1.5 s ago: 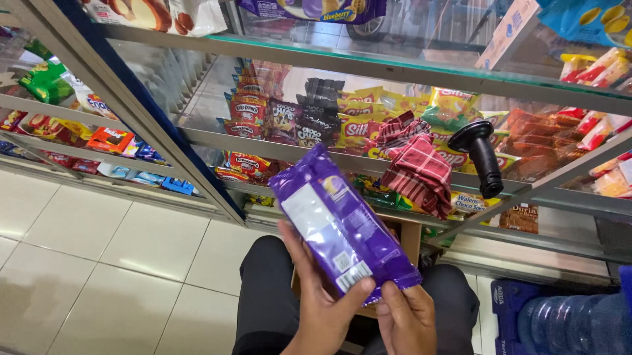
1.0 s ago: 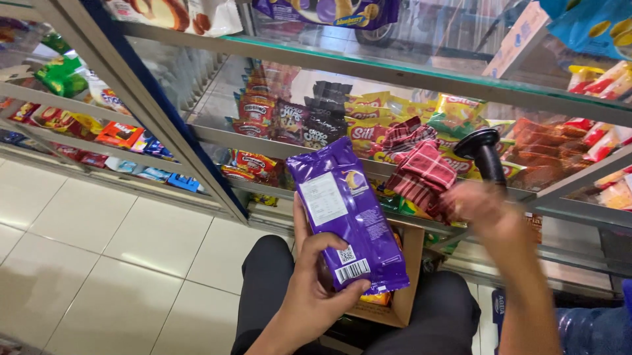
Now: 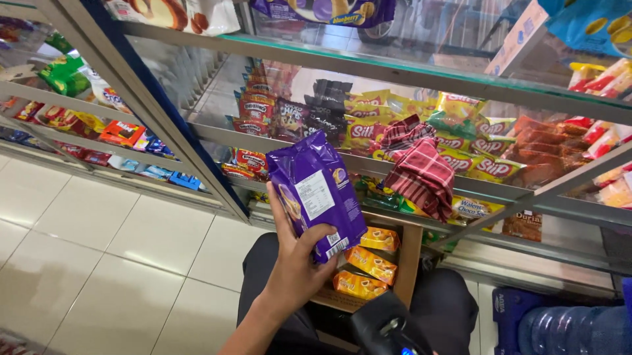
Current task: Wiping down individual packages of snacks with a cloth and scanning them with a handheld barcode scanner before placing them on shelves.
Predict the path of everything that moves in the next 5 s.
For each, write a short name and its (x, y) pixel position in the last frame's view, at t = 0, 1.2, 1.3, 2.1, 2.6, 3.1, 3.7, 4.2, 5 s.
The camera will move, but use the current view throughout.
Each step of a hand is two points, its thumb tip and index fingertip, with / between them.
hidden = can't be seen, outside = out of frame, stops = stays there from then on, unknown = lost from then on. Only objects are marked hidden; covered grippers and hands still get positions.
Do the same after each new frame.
purple Walens blueberry snack pack: (316, 197) (322, 242) (319, 239) (339, 237) (356, 256) (343, 209) (316, 7) (313, 10) outside
black handheld barcode scanner: (393, 333) (498, 174) (500, 172) (492, 168) stops
left hand: (342, 249)/(334, 228) (328, 292)/(261, 218) (328, 291)/(257, 222) (305, 268)/(326, 275) (259, 222)/(290, 215) (263, 189)/(276, 193) outside (281, 56)/(260, 17) (307, 85)/(276, 24)
right hand: (411, 306)/(410, 296) (493, 170)/(508, 173) (500, 167)/(534, 161) (396, 248)/(386, 216) (430, 259)/(425, 201) (436, 186)/(425, 189) outside outside/(390, 11) (358, 49)/(380, 20)

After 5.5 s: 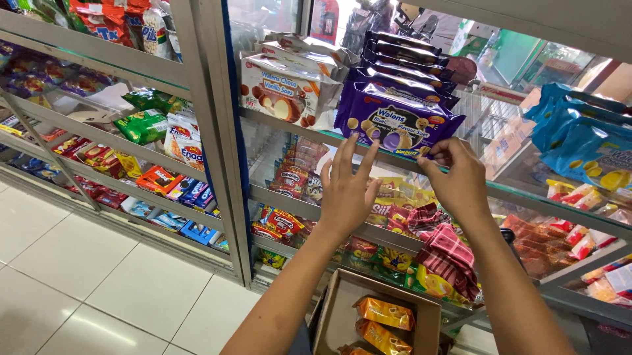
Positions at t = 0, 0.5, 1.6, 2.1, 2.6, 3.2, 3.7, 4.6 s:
purple Walens blueberry snack pack: (400, 122) (389, 145) stops
red plaid cloth: (444, 250) (444, 250) (444, 250) (444, 250) (444, 250) (444, 250) (444, 250) (461, 261)
orange and green Walens Nastar pack: (355, 351) (355, 351) outside (369, 332) (369, 338) (395, 327) (392, 307) (362, 307)
left hand: (379, 182)/(375, 144) (358, 282)/(361, 270) (340, 348)/(337, 349) (334, 312)/(339, 319) (322, 298)/(344, 310) (347, 301)/(365, 302) (354, 329)/(375, 290) (333, 313)/(360, 269)
right hand: (421, 161)/(436, 154) (406, 260)/(406, 254) outside (410, 326)/(402, 318) (413, 326)/(399, 324) (444, 315)/(429, 314) (449, 307)/(432, 299) (486, 276)/(482, 264)

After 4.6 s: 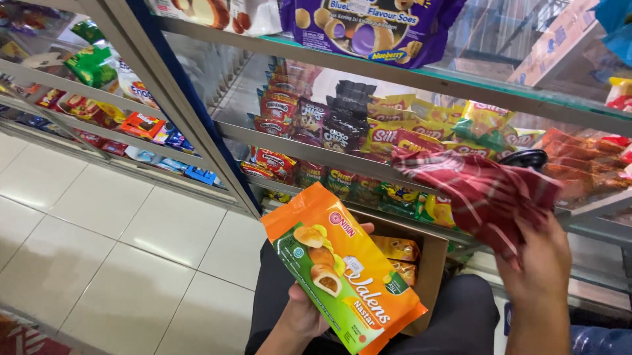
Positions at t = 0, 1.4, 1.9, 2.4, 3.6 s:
red plaid cloth: (484, 195) (394, 266) (466, 300) (470, 334) (397, 320)
orange and green Walens Nastar pack: (342, 270) (342, 261) (380, 302) (405, 284) (385, 282)
left hand: (294, 288)/(345, 220) (320, 256)/(363, 241) (343, 290)/(377, 288) (369, 281)/(405, 280) (363, 287)/(393, 282)
right hand: (517, 211)/(513, 195) (443, 325)/(421, 307) (559, 315)/(542, 297) (559, 330)/(518, 298) (399, 325)/(398, 302)

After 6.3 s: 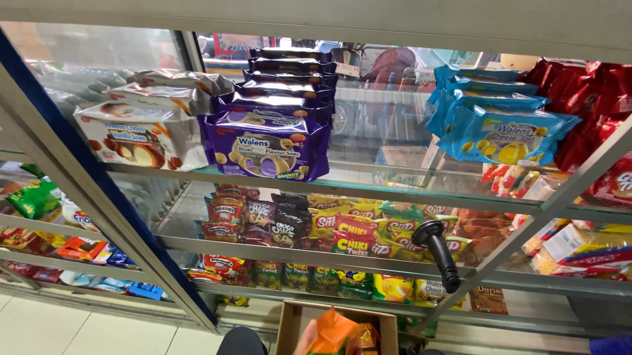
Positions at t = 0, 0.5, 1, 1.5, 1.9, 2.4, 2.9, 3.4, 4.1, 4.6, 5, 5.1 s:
red plaid cloth: hidden hidden (395, 330) (375, 342) outside outside outside outside outside outside outside outside
orange and green Walens Nastar pack: hidden hidden (354, 348) outside outside (332, 350) outside (332, 348) (328, 349) (320, 329) (310, 346) (309, 341)

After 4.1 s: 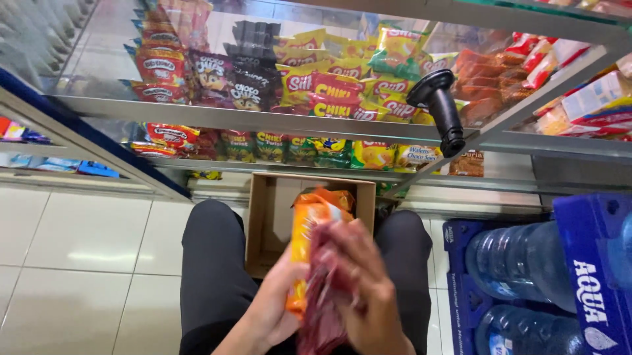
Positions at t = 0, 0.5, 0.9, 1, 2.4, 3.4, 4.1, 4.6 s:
red plaid cloth: (326, 291) (313, 294) (326, 293) (318, 302) (359, 291) (340, 266) (353, 272) (350, 274)
orange and green Walens Nastar pack: (312, 247) (302, 226) (291, 244) (289, 239) (288, 247) (292, 260) (314, 264) (306, 267)
left hand: (311, 270)/(328, 236) (283, 253)/(306, 231) (265, 241)/(301, 225) (259, 235)/(290, 216) (265, 250)/(294, 231) (255, 257)/(291, 242) (300, 259)/(293, 221) (293, 292)/(305, 242)
right hand: (346, 281)/(342, 236) (326, 292)/(319, 251) (341, 280)/(341, 240) (328, 298)/(340, 254) (342, 294)/(339, 263) (348, 262)/(346, 232) (367, 272)/(350, 257) outside/(343, 303)

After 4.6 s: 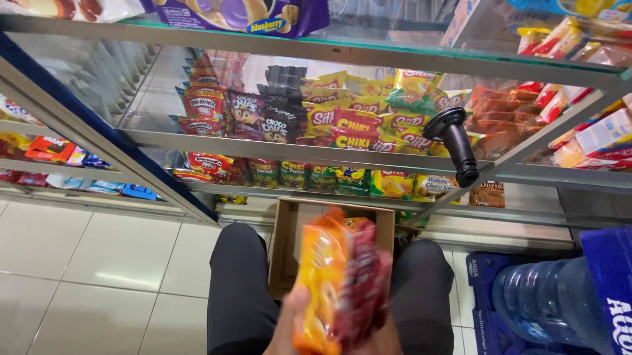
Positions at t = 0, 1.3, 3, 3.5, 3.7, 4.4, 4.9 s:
black handheld barcode scanner: (455, 142) (455, 142) hidden hidden hidden (475, 161) (461, 147)
red plaid cloth: (363, 284) (377, 152) (390, 137) stops
orange and green Walens Nastar pack: (322, 281) (263, 268) (261, 235) (237, 249) (236, 249) (240, 242) (262, 252)
left hand: (309, 304)/(321, 258) (237, 311)/(288, 276) (284, 279)/(279, 216) (270, 259)/(237, 203) (270, 259)/(236, 205) (277, 275)/(266, 239) (285, 290)/(274, 258)
right hand: outside/(357, 316) (380, 158)/(387, 131) unknown

